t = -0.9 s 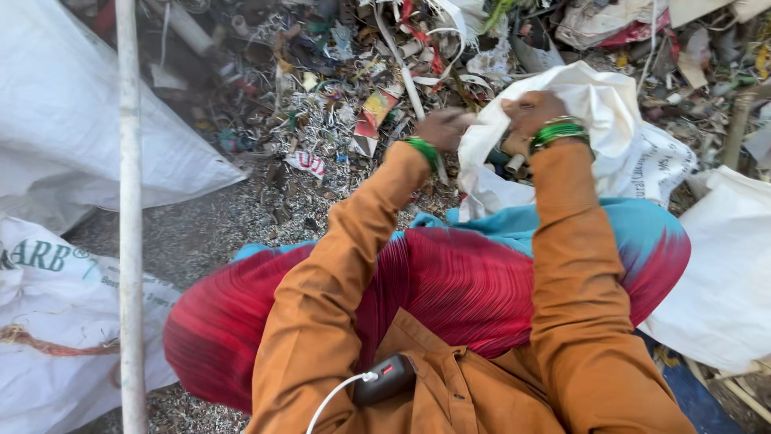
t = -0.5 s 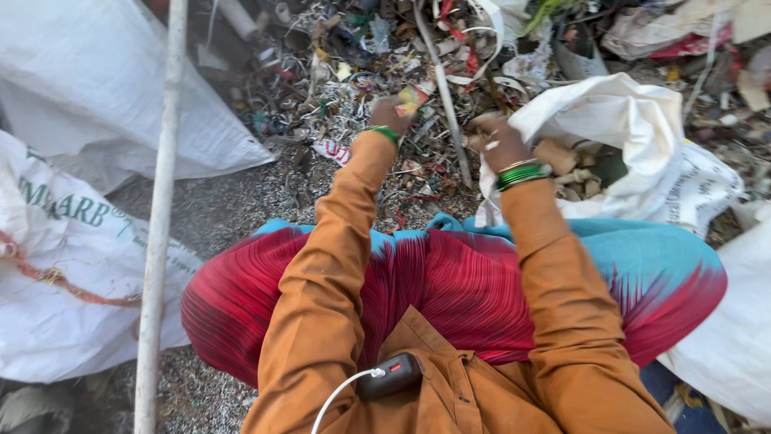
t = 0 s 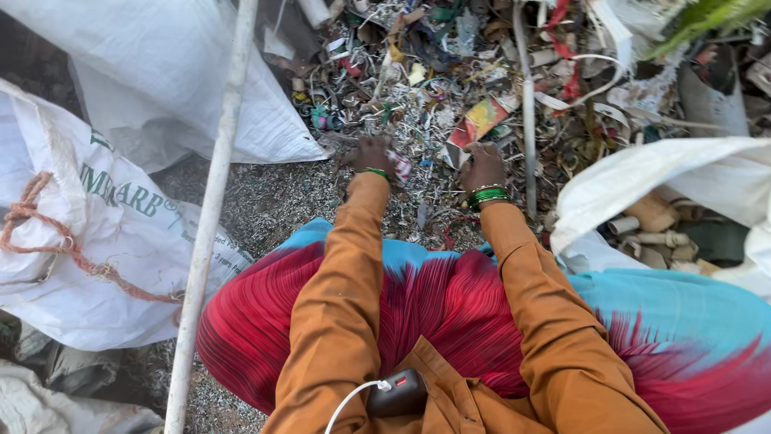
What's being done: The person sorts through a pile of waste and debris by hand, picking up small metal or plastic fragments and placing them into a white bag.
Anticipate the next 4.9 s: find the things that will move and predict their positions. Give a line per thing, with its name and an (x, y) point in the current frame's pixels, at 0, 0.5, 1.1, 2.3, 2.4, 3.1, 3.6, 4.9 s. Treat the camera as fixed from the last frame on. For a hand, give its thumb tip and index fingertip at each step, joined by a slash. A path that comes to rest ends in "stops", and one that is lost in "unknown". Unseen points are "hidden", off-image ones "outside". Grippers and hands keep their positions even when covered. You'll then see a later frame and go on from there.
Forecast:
flat beige plastic shard: hidden hidden hidden (454, 125) (442, 133) (415, 153) (412, 152) hidden
left hand: (392, 165)/(384, 141) (388, 156)/(391, 160) (371, 131)/(363, 133) (379, 171)/(371, 160) (374, 175)/(365, 161) (366, 182)/(349, 184) (354, 187)/(349, 185) (386, 200)/(384, 192)
right hand: (468, 164)/(467, 150) (421, 154)/(407, 143) (401, 149)/(398, 134) (441, 139)/(446, 124) (427, 142)/(431, 137) (413, 165)/(424, 146) (425, 160)/(406, 147) (419, 188)/(407, 177)

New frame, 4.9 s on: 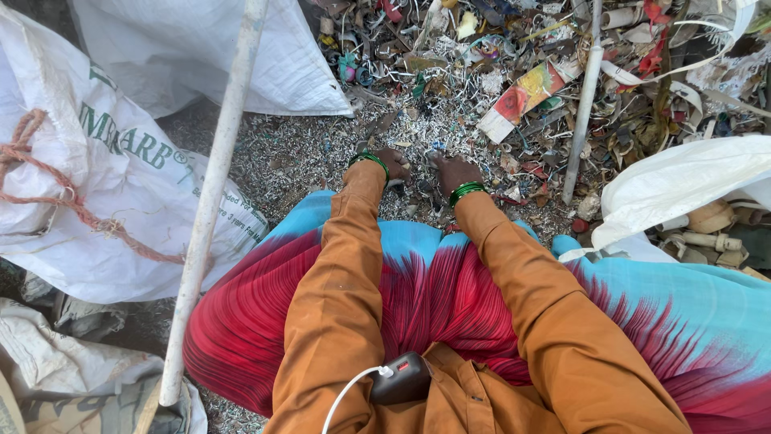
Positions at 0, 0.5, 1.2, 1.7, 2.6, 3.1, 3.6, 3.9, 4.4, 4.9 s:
short white plastic piece: hidden hidden (376, 173) (361, 175) (336, 177) hidden hidden hidden hidden hidden
small grey fragment: hidden hidden hidden hidden (443, 185) (439, 169) hidden hidden hidden hidden
left hand: (407, 179)/(405, 169) (428, 183)/(420, 175) (397, 159)/(395, 156) (355, 145)/(359, 141) (345, 148)/(348, 151) (369, 175)/(363, 167) (383, 172)/(375, 161) (543, 136)/(541, 119) (594, 117)/(598, 103) (419, 106)/(403, 61)
right hand: (445, 171)/(433, 157) (508, 121)/(516, 99) (417, 215)/(407, 208) (431, 209)/(422, 204) (425, 162)/(430, 162) (418, 182)/(427, 173) (449, 160)/(454, 157) (611, 121)/(621, 127) (660, 158)/(684, 128) (499, 147)/(502, 120)

